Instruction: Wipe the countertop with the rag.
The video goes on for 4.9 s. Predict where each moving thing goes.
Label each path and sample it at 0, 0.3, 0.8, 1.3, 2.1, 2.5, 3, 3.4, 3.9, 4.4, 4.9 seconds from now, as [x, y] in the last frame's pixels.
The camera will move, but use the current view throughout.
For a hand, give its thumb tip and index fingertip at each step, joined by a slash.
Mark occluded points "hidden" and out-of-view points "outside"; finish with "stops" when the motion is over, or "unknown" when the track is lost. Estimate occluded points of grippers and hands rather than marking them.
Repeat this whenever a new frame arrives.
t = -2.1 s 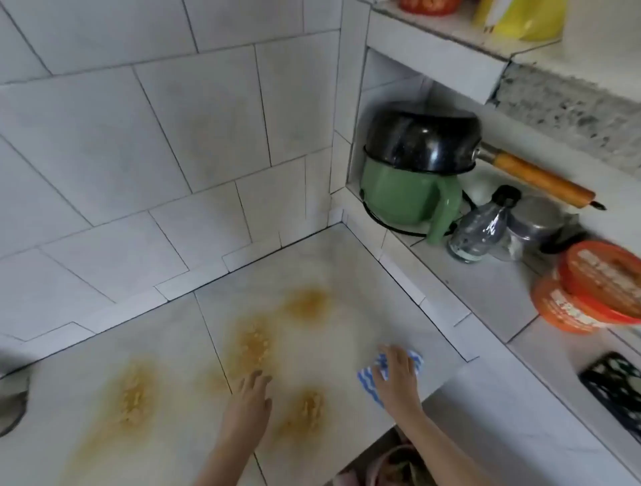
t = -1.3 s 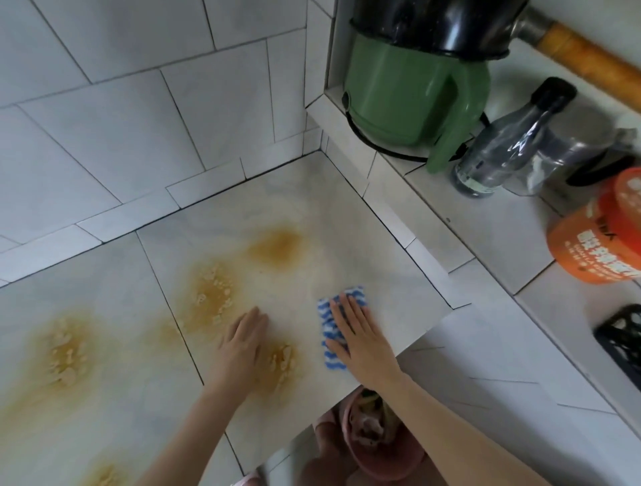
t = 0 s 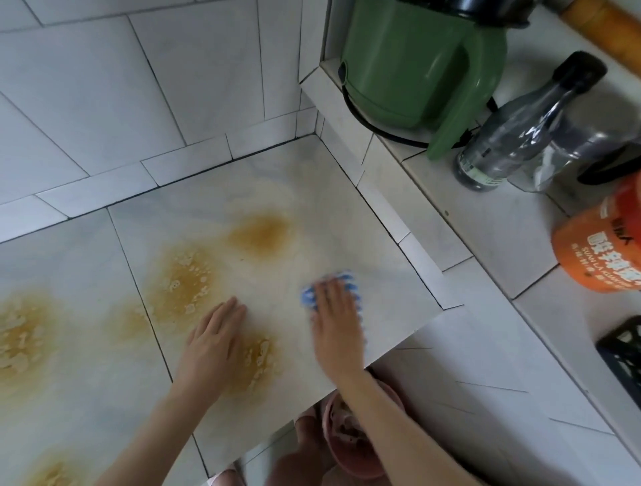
blue and white striped rag: [333, 301] [355, 276] [287, 286] [321, 223] [277, 212] [262, 228] [199, 224] [309, 168] [222, 185] [263, 209] [177, 325]
left hand: [240, 336]/[242, 308] [239, 333]/[241, 309] [236, 334]/[239, 311] [234, 327]/[243, 314] [130, 264]/[121, 237] [130, 264]/[122, 237] [127, 262]/[121, 235] [127, 262]/[121, 235] [127, 263]/[118, 237] [126, 265]/[116, 241] [127, 286]/[127, 263]
right hand: [316, 307]/[322, 283] [346, 279]/[347, 262] [275, 300]/[272, 274] [305, 226]/[312, 211] [262, 217]/[267, 205] [251, 238]/[251, 226] [182, 235]/[176, 211] [301, 186]/[297, 162] [204, 183]/[218, 163] [253, 218]/[254, 206] [165, 345]/[155, 318]

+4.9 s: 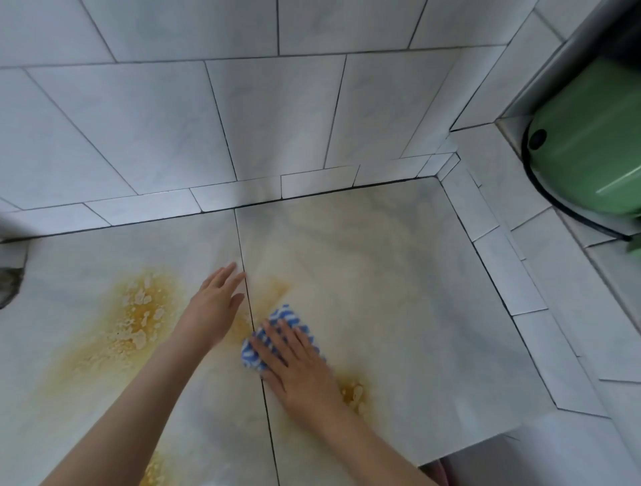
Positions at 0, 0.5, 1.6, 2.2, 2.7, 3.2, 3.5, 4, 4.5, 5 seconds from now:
blue and white striped rag: [279, 344] [344, 349] [292, 402] [217, 393] [316, 357] [243, 390] [325, 317] [175, 382] [226, 281] [269, 375]
left hand: [242, 291]/[243, 267] [246, 299]/[243, 274] [232, 340]/[230, 309] [77, 469]/[59, 421] [62, 470]/[53, 428] [68, 471]/[50, 427] [68, 471]/[50, 426] [69, 471]/[49, 427] [70, 470]/[48, 425] [64, 474]/[46, 426]
right hand: [267, 363]/[260, 331] [328, 360]/[335, 328] [278, 423]/[278, 383] [196, 414]/[210, 372] [285, 363]/[309, 328] [226, 414]/[230, 374] [301, 333]/[314, 305] [163, 409]/[159, 375] [210, 292]/[213, 263] [256, 396]/[257, 363]

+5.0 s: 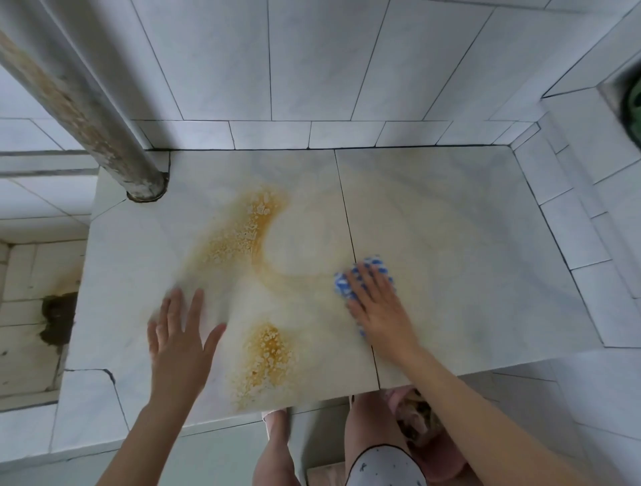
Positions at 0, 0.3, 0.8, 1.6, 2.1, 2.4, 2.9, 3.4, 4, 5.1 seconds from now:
blue and white striped rag: [365, 285] [377, 321] [315, 318] [293, 295] [208, 311] [288, 236] [203, 250] [253, 174] [294, 208] [170, 369]
left hand: [220, 324]/[197, 293] [209, 328]/[194, 295] [169, 352]/[156, 317] [153, 325]/[137, 291] [146, 293]/[133, 262] [155, 271]/[141, 243] [141, 276]/[129, 248] [143, 276]/[130, 247] [135, 299]/[124, 271] [77, 419]/[77, 385]
right hand: [357, 297]/[351, 278] [362, 329]/[372, 303] [307, 339]/[304, 305] [283, 309]/[284, 288] [191, 330]/[186, 304] [279, 248]/[279, 236] [189, 266]/[186, 249] [237, 181]/[240, 160] [285, 222]/[287, 213] [153, 393]/[156, 357]

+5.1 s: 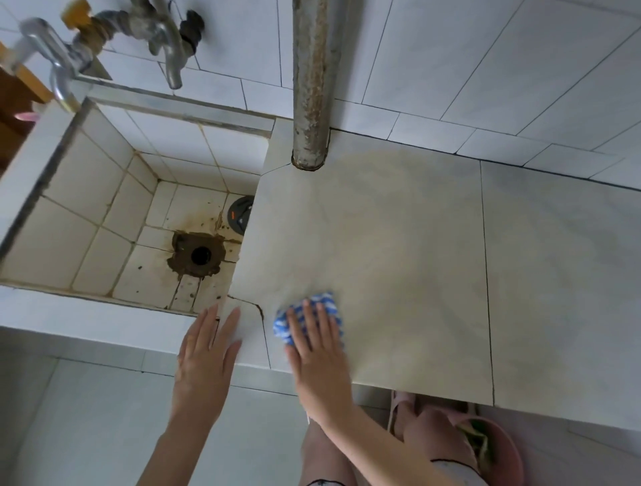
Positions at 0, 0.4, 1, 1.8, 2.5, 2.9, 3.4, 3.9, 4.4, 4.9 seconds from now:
blue and white striped rag: [309, 323] [243, 312] [242, 322] [241, 303] [276, 314] [278, 325] [271, 326] [241, 325] [277, 239] [286, 261]
left hand: [237, 339]/[232, 312] [202, 342]/[194, 315] [245, 355]/[245, 344] [235, 317]/[237, 313] [256, 285]/[259, 282] [257, 332]/[263, 312] [227, 327]/[228, 306] [184, 336]/[146, 319] stops
right hand: [294, 339]/[296, 309] [226, 334]/[223, 307] [281, 340]/[270, 333] [276, 299]/[273, 301] [292, 273]/[289, 279] [298, 316]/[287, 312] [284, 312]/[277, 297] [229, 329]/[229, 295] [262, 242]/[268, 219] [273, 265]/[274, 236]

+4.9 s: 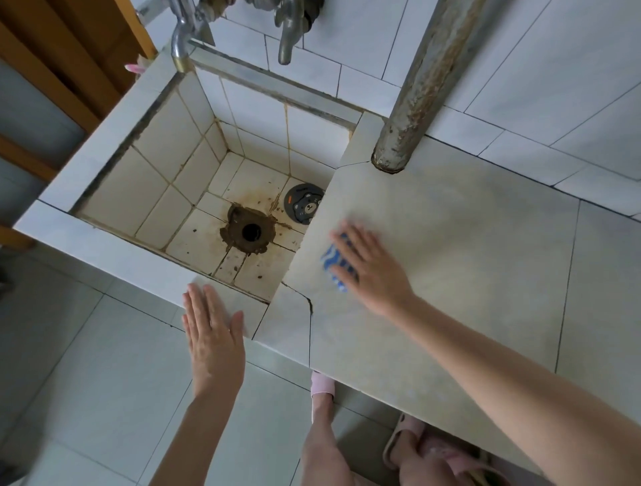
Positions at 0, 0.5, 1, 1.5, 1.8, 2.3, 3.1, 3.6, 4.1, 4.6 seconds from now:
blue and white striped rag: [347, 261] [358, 246] [323, 326] [411, 284] [329, 348] [497, 417] [503, 422] [410, 383] [507, 371] [363, 308]
left hand: [239, 309]/[204, 284] [240, 310]/[205, 284] [239, 310]/[205, 284] [241, 310]/[207, 285] [238, 309]/[205, 285] [317, 332]/[310, 297] [312, 335]/[311, 299] [311, 331]/[312, 299] [318, 330]/[315, 292] [326, 338]/[314, 290]
right hand: [333, 262]/[338, 232] [334, 253]/[339, 233] [310, 335]/[309, 300] [404, 287]/[409, 269] [313, 363]/[314, 327] [484, 424]/[503, 400] [487, 432]/[512, 405] [389, 393]/[410, 358] [497, 374]/[500, 358] [346, 313]/[349, 287]

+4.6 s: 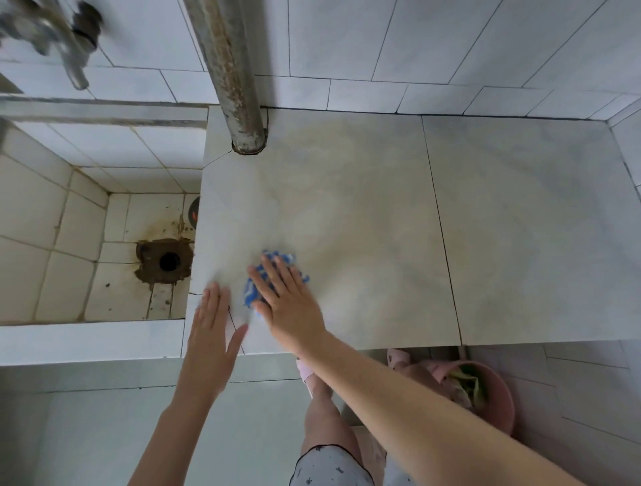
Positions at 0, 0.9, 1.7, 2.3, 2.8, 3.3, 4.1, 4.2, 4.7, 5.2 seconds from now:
blue and white striped rag: [273, 282] [280, 264] [318, 287] [381, 283] [338, 223] [267, 250] [269, 215] [269, 220] [314, 315] [470, 330]
left hand: [246, 322]/[221, 286] [254, 325]/[223, 288] [255, 324]/[223, 287] [250, 318]/[223, 285] [242, 316]/[221, 286] [231, 326]/[209, 293] [229, 322]/[206, 288] [230, 320]/[206, 287] [245, 320]/[229, 288] [287, 317]/[264, 284]
right hand: [257, 293]/[255, 269] [270, 278]/[265, 256] [304, 302]/[306, 273] [371, 297]/[372, 274] [327, 233]/[332, 215] [262, 265]/[253, 244] [258, 231]/[252, 204] [256, 237]/[252, 211] [301, 335]/[298, 302] [462, 340]/[463, 317]

